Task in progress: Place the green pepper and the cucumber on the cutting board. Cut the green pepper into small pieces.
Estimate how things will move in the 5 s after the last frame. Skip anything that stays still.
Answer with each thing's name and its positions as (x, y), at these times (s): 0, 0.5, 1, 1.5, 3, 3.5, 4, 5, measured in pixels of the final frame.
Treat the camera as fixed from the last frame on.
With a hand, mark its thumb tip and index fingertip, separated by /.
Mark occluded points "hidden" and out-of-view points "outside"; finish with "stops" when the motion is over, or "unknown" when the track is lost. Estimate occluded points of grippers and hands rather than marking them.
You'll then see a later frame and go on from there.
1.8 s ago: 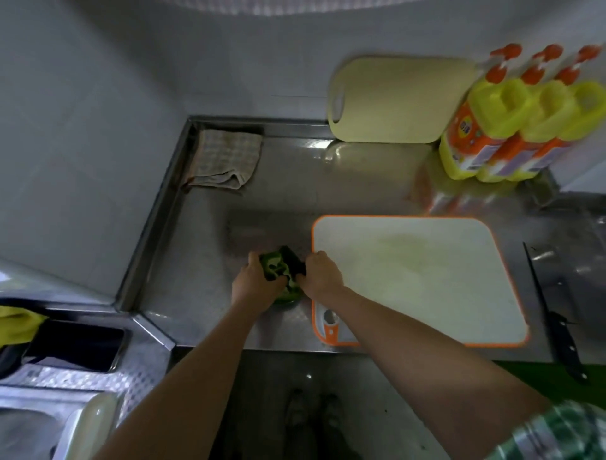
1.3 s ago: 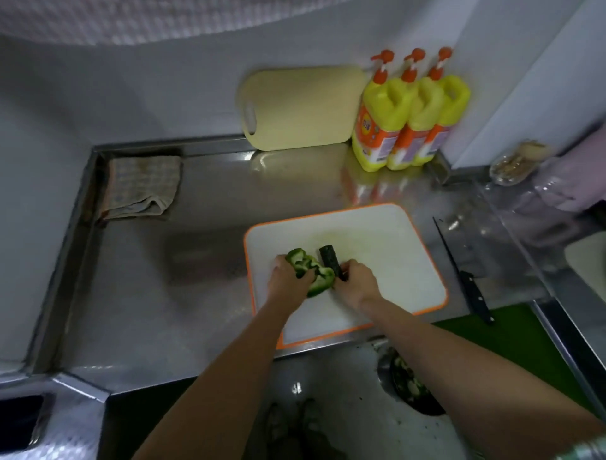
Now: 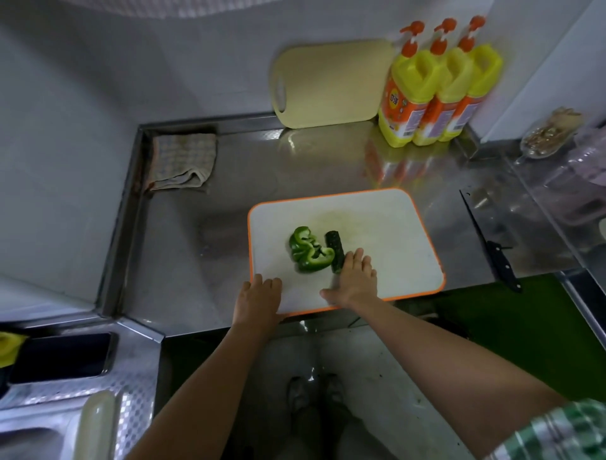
green bell pepper: (310, 250) (310, 250) (310, 250) (314, 245) (359, 240) (360, 251) (354, 250) (348, 256)
dark green cucumber piece: (334, 249) (331, 241) (328, 241) (321, 251) stops
cleaver with black handle: (490, 239) (490, 239) (482, 229) (378, 225) (378, 218) (377, 215) (379, 216) (372, 254)
left hand: (285, 308)/(279, 283) (375, 262)/(371, 245) (368, 253)/(360, 241) (338, 255)/(312, 220) (371, 255)/(344, 210) (360, 249)/(349, 214) (347, 258)/(347, 229) (346, 247)/(332, 237)
right hand: (322, 289)/(353, 248) (421, 254)/(422, 248) (472, 254)/(496, 247) (383, 232)/(392, 239) (379, 227)/(388, 234) (375, 224)/(379, 228) (375, 226)/(380, 228) (385, 266)/(384, 267)

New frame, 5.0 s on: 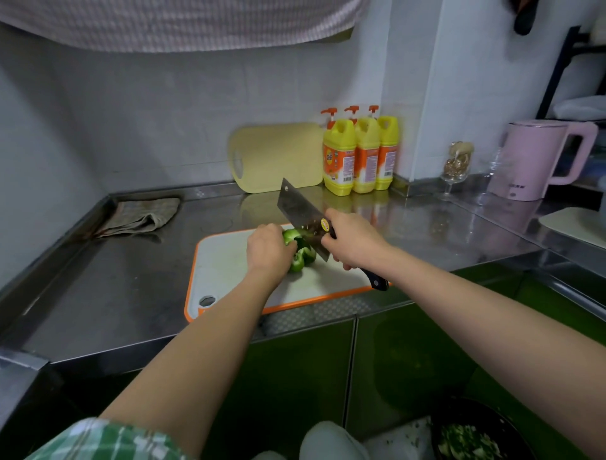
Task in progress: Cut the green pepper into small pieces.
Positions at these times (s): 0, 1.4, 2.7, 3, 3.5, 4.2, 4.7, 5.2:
cleaver with black handle: (315, 225) (307, 220) (309, 228) (315, 212) (305, 216) (300, 224) (295, 230) (310, 221)
left hand: (294, 238)/(280, 235) (285, 236)/(281, 233) (287, 235)/(286, 226) (284, 233)/(282, 236) (279, 234)/(278, 238) (280, 236)/(278, 241) (284, 231)/(285, 228) (280, 245)/(277, 237)
right hand: (330, 232)/(329, 233) (330, 259)/(324, 239) (330, 248)/(326, 248) (328, 220)/(328, 220) (319, 237)/(316, 234) (321, 268)/(316, 247) (312, 268)/(309, 262) (324, 233)/(322, 231)

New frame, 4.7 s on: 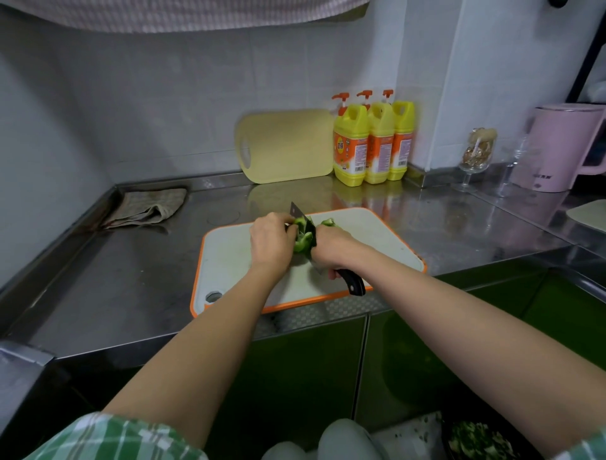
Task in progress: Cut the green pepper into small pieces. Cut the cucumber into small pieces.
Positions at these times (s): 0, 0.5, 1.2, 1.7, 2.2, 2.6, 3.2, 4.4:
green bell pepper: (303, 237) (300, 245) (296, 248) (300, 251) (303, 252) (302, 252) (282, 255) (314, 233)
cleaver with black handle: (305, 223) (321, 215) (310, 229) (306, 225) (304, 227) (298, 232) (309, 226) (357, 230)
left hand: (293, 224)/(294, 221) (289, 239)/(285, 230) (291, 243)/(282, 237) (290, 239)/(286, 236) (294, 242)/(290, 242) (295, 243)/(290, 242) (270, 240)/(266, 237) (300, 236)/(304, 218)
right hand: (323, 263)/(319, 257) (336, 227)/(334, 225) (328, 242)/(324, 241) (323, 245)/(321, 240) (330, 256)/(325, 242) (316, 261)/(317, 250) (326, 236)/(322, 236) (368, 239)/(365, 239)

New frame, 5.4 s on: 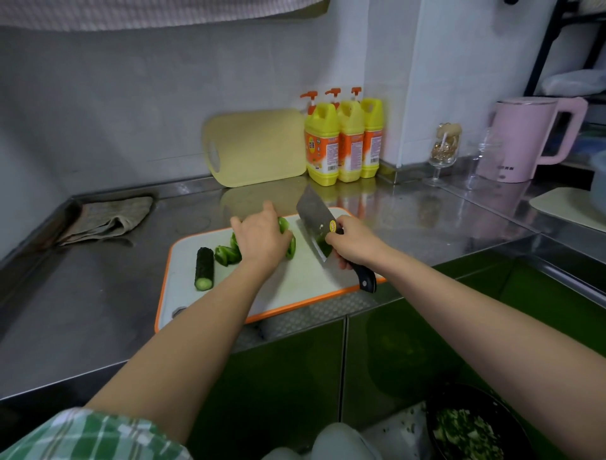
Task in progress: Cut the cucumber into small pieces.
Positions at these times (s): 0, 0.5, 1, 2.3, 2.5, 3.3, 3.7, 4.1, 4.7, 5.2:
green bell pepper: (283, 240) (285, 237) (283, 240) (287, 253) (287, 259) (291, 252) (293, 252) (272, 254) (302, 248) (302, 246)
cleaver with black handle: (323, 226) (306, 237) (291, 234) (314, 229) (322, 221) (313, 239) (303, 243) (311, 227) (332, 236) (328, 234)
left hand: (284, 226)/(272, 216) (286, 223)/(272, 217) (279, 238)/(268, 224) (275, 243)/(275, 232) (275, 241)/(280, 230) (297, 254)/(272, 230) (295, 256)/(272, 233) (277, 260)/(264, 237) (269, 244)/(269, 229) (291, 246)/(295, 234)
right hand: (332, 236)/(332, 239) (320, 245)/(315, 245) (312, 264)/(307, 259) (330, 238)/(323, 243) (336, 233)/(329, 237) (328, 249)/(332, 254) (322, 262)/(321, 262) (327, 237)/(324, 241) (346, 244)/(342, 249) (342, 242)/(341, 247)

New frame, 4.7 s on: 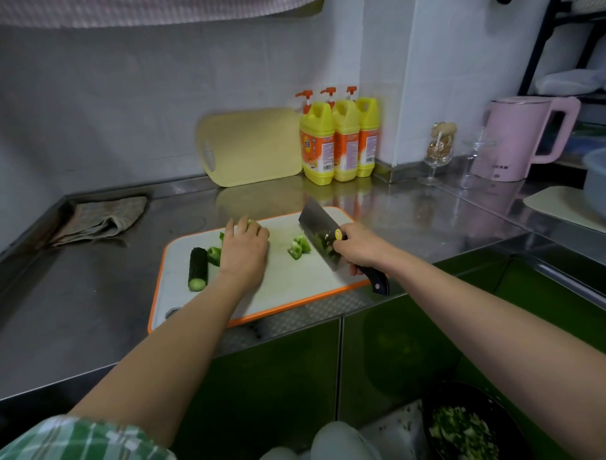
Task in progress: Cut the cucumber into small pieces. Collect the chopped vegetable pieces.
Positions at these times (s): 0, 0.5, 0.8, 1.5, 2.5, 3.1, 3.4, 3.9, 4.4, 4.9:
green bell pepper: (297, 248) (297, 246) (290, 250) (267, 249) (305, 248) stops
cleaver with black handle: (327, 235) (323, 233) (331, 230) (278, 239) (334, 225) (326, 232) (324, 240) (323, 227) (314, 237) (318, 237)
left hand: (264, 244)/(265, 228) (286, 246)/(290, 234) (275, 244)/(259, 233) (255, 243)/(252, 232) (297, 253)/(294, 250) (303, 255)/(301, 248) stops
right hand: (341, 244)/(337, 248) (337, 241)/(336, 246) (345, 235)/(342, 242) (301, 275)/(299, 279) (351, 235)/(342, 235) (343, 237)/(340, 237) (345, 244)/(340, 248) (338, 236)/(336, 237) (340, 256)/(333, 258) (340, 242)/(338, 248)

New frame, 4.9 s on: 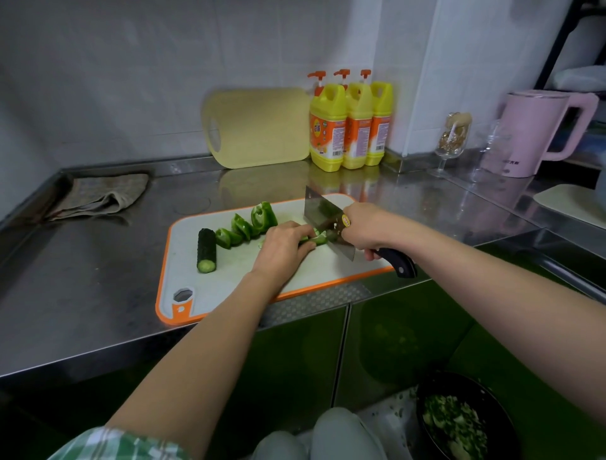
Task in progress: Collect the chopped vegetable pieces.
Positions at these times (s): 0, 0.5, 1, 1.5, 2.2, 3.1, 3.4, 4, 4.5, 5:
cleaver with black handle: (332, 223) (330, 216) (329, 227) (331, 214) (323, 225) (320, 220) (329, 218) (328, 222) (325, 228) (324, 217)
right hand: (355, 229)/(352, 235) (347, 231)/(343, 230) (355, 242)/(348, 244) (351, 223)/(346, 230) (345, 249)/(342, 248) (341, 250)/(338, 244) (352, 227)/(348, 234) (346, 235)/(342, 239) (348, 240)/(345, 246) (343, 232)/(340, 238)

